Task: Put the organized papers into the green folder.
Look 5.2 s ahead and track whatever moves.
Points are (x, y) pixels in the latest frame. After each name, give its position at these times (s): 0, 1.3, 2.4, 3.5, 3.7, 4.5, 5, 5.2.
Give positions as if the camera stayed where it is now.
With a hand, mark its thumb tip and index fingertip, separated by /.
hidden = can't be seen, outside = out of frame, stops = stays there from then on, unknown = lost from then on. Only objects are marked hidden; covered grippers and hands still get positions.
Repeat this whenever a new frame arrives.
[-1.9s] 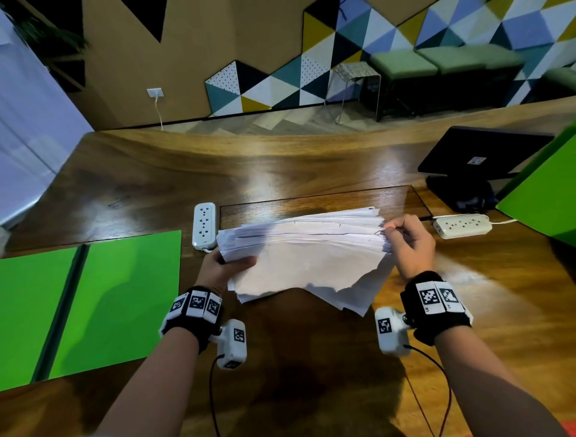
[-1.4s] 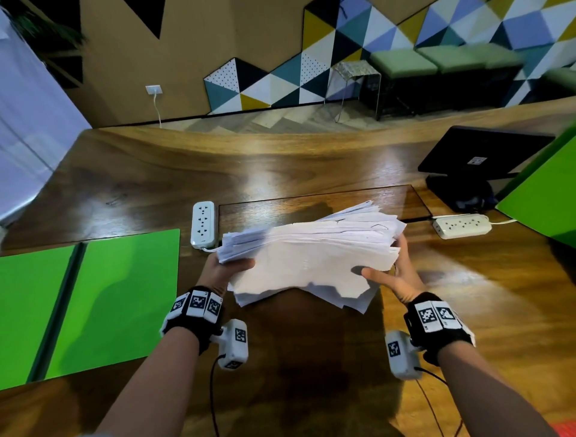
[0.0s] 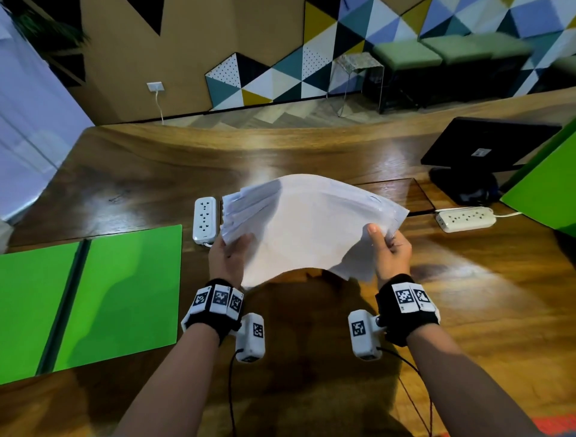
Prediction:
stack of white papers: (309, 227) (307, 255) (310, 257) (320, 223) (308, 238) (309, 249) stops
left hand: (250, 237)/(244, 229) (263, 263)/(255, 239) (274, 233)/(244, 205) (278, 233)/(265, 235) (284, 253)/(268, 244) (271, 237)/(257, 223) (269, 263)/(260, 260) (258, 274)/(260, 266)
right hand: (370, 226)/(371, 230) (358, 272)/(364, 256) (364, 261)/(362, 247) (358, 234)/(356, 232) (380, 216)/(369, 222) (384, 235)/(355, 234) (366, 265)/(357, 252) (349, 286)/(349, 261)

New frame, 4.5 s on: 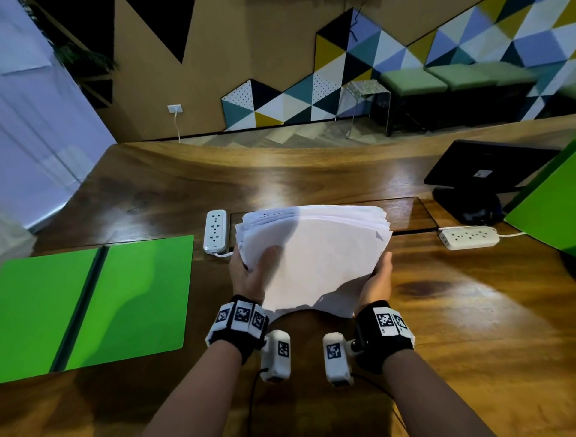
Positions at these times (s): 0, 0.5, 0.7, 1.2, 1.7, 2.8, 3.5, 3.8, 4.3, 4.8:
stack of white papers: (313, 258) (312, 256) (313, 257) (304, 250) (218, 258) (133, 291) (125, 292) stops
left hand: (277, 243)/(265, 232) (275, 271)/(267, 268) (264, 282)/(266, 274) (257, 284)/(260, 278) (170, 276)/(169, 266) (83, 312)/(86, 304) (26, 329)/(20, 334) (2, 372)/outside outside outside
right hand: (384, 247)/(357, 247) (368, 277)/(359, 263) (351, 297)/(352, 272) (328, 277)/(330, 271) (243, 265)/(252, 264) (162, 288)/(178, 292) (169, 285)/(187, 273) (168, 309)/(182, 284) (162, 322)/(171, 292) (162, 327)/(174, 290)

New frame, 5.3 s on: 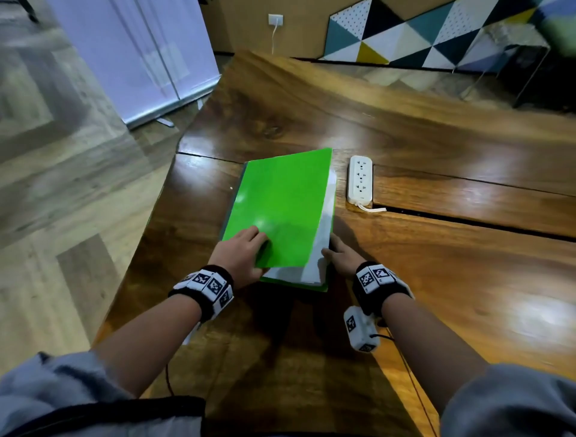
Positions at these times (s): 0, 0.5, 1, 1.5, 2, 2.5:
green folder with dark spine: (279, 216) (280, 228) (283, 229) (295, 212) (296, 200) (299, 188)
left hand: (264, 276)/(260, 250) (236, 199)/(228, 211) (237, 207)/(230, 202) (285, 222)/(255, 189) (268, 253)/(281, 203) (268, 234)/(287, 191)
right hand: (320, 251)/(324, 233) (323, 215)/(334, 210) (316, 234)/(329, 215) (312, 271)/(319, 229) (314, 256)/(320, 218) (319, 241)/(324, 204)

